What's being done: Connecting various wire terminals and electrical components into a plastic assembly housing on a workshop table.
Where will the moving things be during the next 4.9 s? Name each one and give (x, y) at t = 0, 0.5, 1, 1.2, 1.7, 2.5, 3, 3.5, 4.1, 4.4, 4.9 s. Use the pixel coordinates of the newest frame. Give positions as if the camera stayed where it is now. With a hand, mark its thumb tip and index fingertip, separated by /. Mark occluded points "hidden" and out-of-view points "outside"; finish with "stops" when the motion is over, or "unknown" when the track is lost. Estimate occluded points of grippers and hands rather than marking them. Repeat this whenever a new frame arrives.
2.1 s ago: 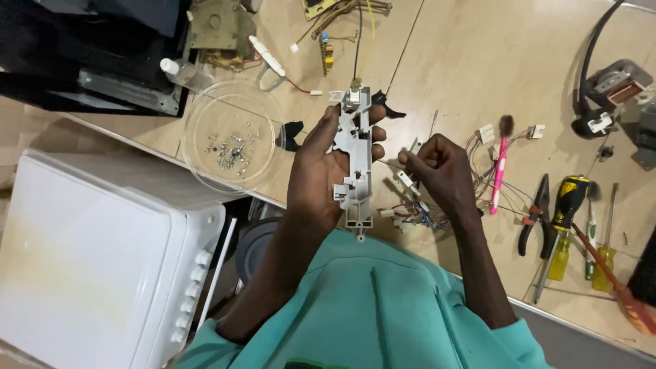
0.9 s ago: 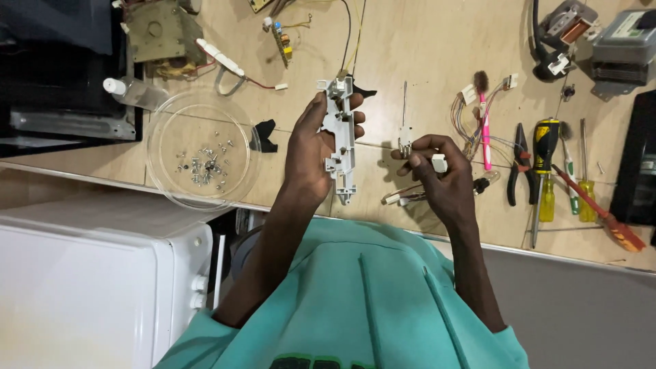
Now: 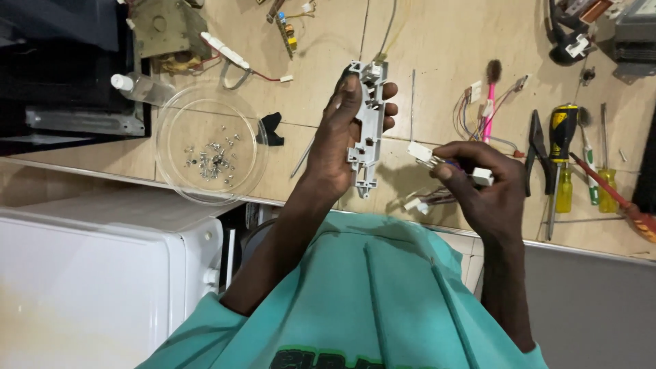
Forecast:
grey plastic latch housing with yellow and black leads: (370, 127) (375, 125) (390, 125) (391, 121) (389, 128) (386, 135) (387, 137) (391, 135) (392, 134) (390, 127) (381, 123)
wire harness with white microswitches and connectors: (443, 169) (436, 178) (427, 179) (429, 183) (415, 185) (401, 188) (415, 188) (395, 189) (393, 190) (401, 180) (438, 159)
left hand: (351, 81)/(371, 73) (365, 86)/(391, 77) (390, 100)/(402, 59) (381, 98)/(400, 54) (375, 81)/(404, 70) (384, 84)/(403, 79) (386, 86)/(398, 71) (391, 85)/(408, 68) (390, 84)/(404, 65) (388, 80)/(400, 56) (382, 78)/(408, 61)
right hand: (433, 164)/(438, 150) (421, 181)/(419, 166) (403, 188)/(415, 172) (407, 191)/(417, 175) (408, 196)/(405, 180) (410, 212)/(401, 188) (423, 216)/(393, 186) (390, 221)/(387, 191) (395, 215)/(392, 194) (411, 188)/(398, 182) (494, 179)/(437, 158)

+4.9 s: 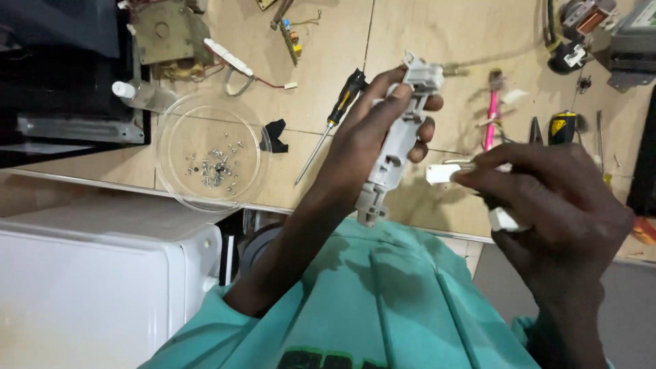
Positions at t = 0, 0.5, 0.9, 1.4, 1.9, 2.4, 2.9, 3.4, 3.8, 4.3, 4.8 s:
grey plastic latch housing with yellow and black leads: (401, 136) (410, 119) (418, 122) (412, 121) (418, 119) (414, 115) (412, 116) (411, 113) (407, 109) (397, 109) (390, 105)
wire harness with white microswitches and connectors: (459, 171) (419, 214) (414, 213) (420, 209) (413, 212) (416, 208) (413, 209) (407, 210) (414, 208) (432, 192) (426, 182)
left hand: (405, 93)/(427, 74) (388, 83)/(420, 28) (409, 88)/(426, 32) (400, 77)/(426, 49) (400, 82)/(434, 33) (374, 83)/(423, 25) (364, 78)/(432, 38) (351, 74)/(441, 62) (345, 78)/(423, 61) (335, 76)/(402, 69) (332, 85)/(391, 67)
right hand: (517, 192)/(461, 172) (426, 232)/(420, 202) (422, 223)/(414, 199) (418, 213)/(415, 192) (408, 219)/(409, 195) (416, 214)/(415, 193) (410, 219)/(412, 192) (400, 219)/(408, 196) (403, 217)/(414, 200) (420, 205)/(445, 196) (409, 192)/(444, 194)

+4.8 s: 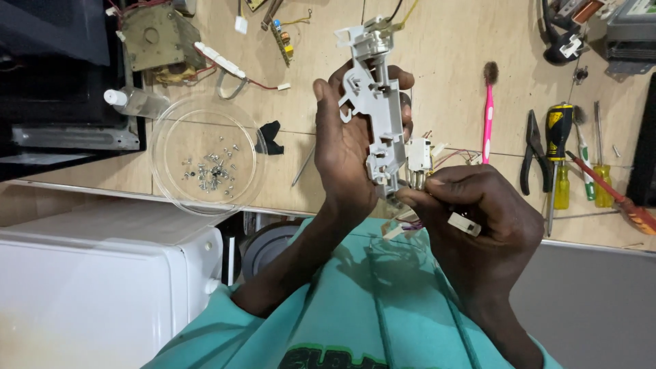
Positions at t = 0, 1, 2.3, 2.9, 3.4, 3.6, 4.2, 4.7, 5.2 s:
grey plastic latch housing with yellow and black leads: (379, 109) (370, 114) (362, 104) (365, 100) (350, 97) (348, 100) (353, 96) (361, 99) (365, 108)
wire harness with white microswitches and connectors: (418, 184) (422, 186) (433, 188) (429, 190) (426, 190) (428, 192) (422, 195) (416, 195) (401, 201)
left hand: (320, 90)/(379, 70) (332, 85)/(375, 82) (366, 75)/(338, 46) (358, 70)/(339, 36) (338, 76)/(370, 33) (342, 93)/(381, 37) (349, 74)/(396, 44) (359, 71)/(410, 52) (361, 83)/(417, 70)
right hand: (402, 195)/(437, 196) (412, 194)/(441, 189) (440, 183)/(447, 154) (424, 188)/(425, 165) (427, 190)/(427, 166) (416, 200)/(428, 171) (420, 200)/(413, 182) (413, 199)/(410, 183) (398, 207)/(401, 192)

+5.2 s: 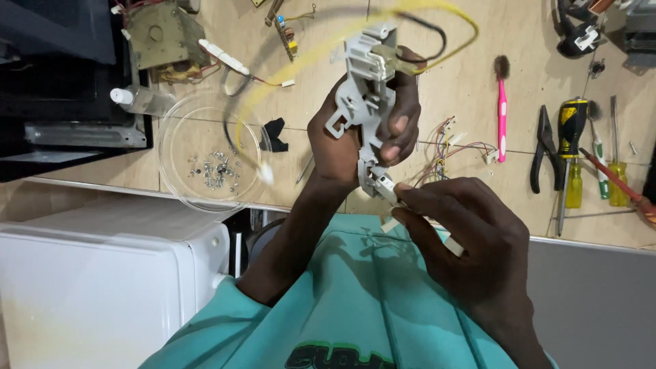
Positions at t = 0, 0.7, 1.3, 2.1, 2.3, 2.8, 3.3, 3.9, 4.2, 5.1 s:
grey plastic latch housing with yellow and black leads: (365, 107) (364, 112) (361, 114) (365, 105) (348, 105) (345, 105) (363, 111) (368, 114) (359, 110) (365, 106)
wire harness with white microswitches and connectors: (402, 201) (434, 182) (433, 178) (421, 194) (415, 192) (421, 189) (426, 180) (422, 181) (425, 181) (406, 198)
left hand: (360, 81)/(418, 67) (350, 97)/(421, 100) (363, 128)/(414, 112) (360, 89)/(400, 85) (344, 88)/(380, 85) (337, 80)/(375, 70) (307, 82)/(385, 67) (334, 80)/(396, 64) (326, 81)/(379, 59) (331, 88)/(377, 53)
right hand: (399, 207)/(401, 192) (393, 219)/(396, 194) (396, 210)/(400, 212) (414, 215)/(413, 163) (425, 210)/(428, 159) (434, 182)/(444, 167) (428, 168)/(450, 153) (426, 164)/(449, 157) (432, 172)/(444, 151) (397, 179)/(414, 169)

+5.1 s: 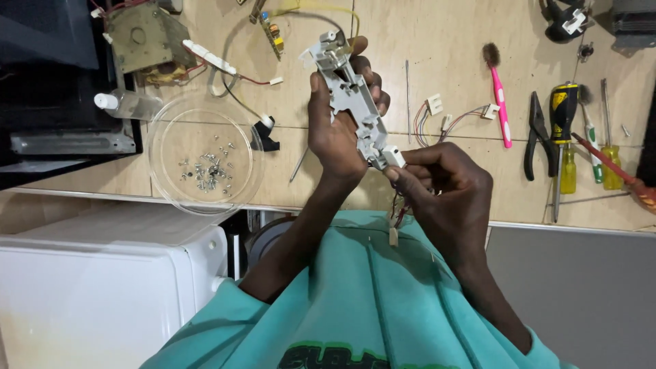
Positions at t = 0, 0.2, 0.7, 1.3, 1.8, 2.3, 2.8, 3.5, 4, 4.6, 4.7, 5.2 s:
grey plastic latch housing with yellow and black leads: (353, 98) (360, 101) (372, 102) (372, 102) (369, 100) (370, 99) (347, 96) (329, 85) (355, 109) (383, 126) (391, 131) (406, 136)
wire harness with white microswitches and connectors: (399, 190) (401, 190) (400, 185) (390, 185) (389, 185) (384, 183) (399, 183) (404, 177) (409, 180) (403, 179) (415, 182) (432, 185)
left hand: (317, 81)/(362, 43) (325, 91)/(372, 56) (353, 92)/(378, 60) (349, 73)/(386, 65) (343, 74)/(380, 58) (345, 71)/(384, 58) (316, 68)/(354, 52) (295, 57)/(336, 40) (340, 64)/(374, 77) (372, 83)/(387, 67) (378, 88)/(390, 71) (398, 98)/(410, 75)
right hand: (388, 172)/(405, 160) (393, 163)/(411, 157) (392, 160)/(407, 154) (390, 153)/(389, 147) (391, 153)/(396, 151) (383, 153)/(391, 155) (413, 154)/(414, 154) (379, 182)/(386, 155) (413, 157)/(401, 157) (401, 136)/(389, 135) (414, 141)/(399, 136) (435, 155)/(420, 141)

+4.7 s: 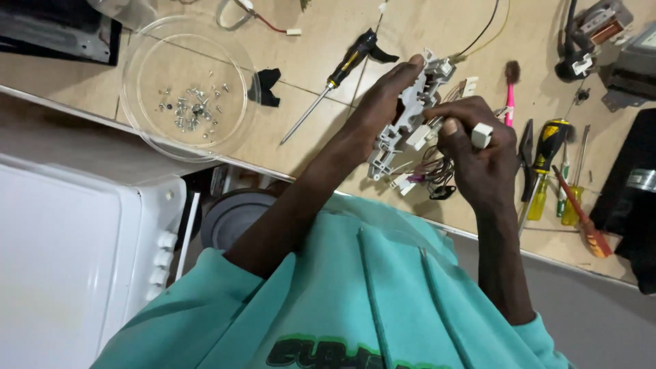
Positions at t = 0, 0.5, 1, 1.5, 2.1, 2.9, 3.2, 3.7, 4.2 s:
grey plastic latch housing with yellow and black leads: (410, 113) (429, 118) (430, 102) (447, 92) (457, 91) (476, 93) (477, 85) (486, 87) (479, 96)
wire harness with white microswitches and connectors: (433, 164) (447, 172) (449, 179) (452, 180) (442, 182) (436, 180) (431, 171) (421, 165) (426, 156)
left hand: (417, 60)/(421, 54) (443, 70)/(445, 60) (427, 55)/(443, 52) (435, 65)/(429, 17) (449, 75)/(429, 25) (488, 75)/(482, 49) (483, 66)/(480, 43) (493, 79)/(494, 59) (447, 164)/(462, 106)
right hand: (447, 119)/(426, 114) (462, 140)/(444, 126) (450, 142)/(462, 142) (477, 146)/(469, 147) (463, 145)/(463, 155) (457, 146)/(448, 157) (458, 149)/(452, 149) (455, 140)/(452, 149) (468, 140)/(466, 126)

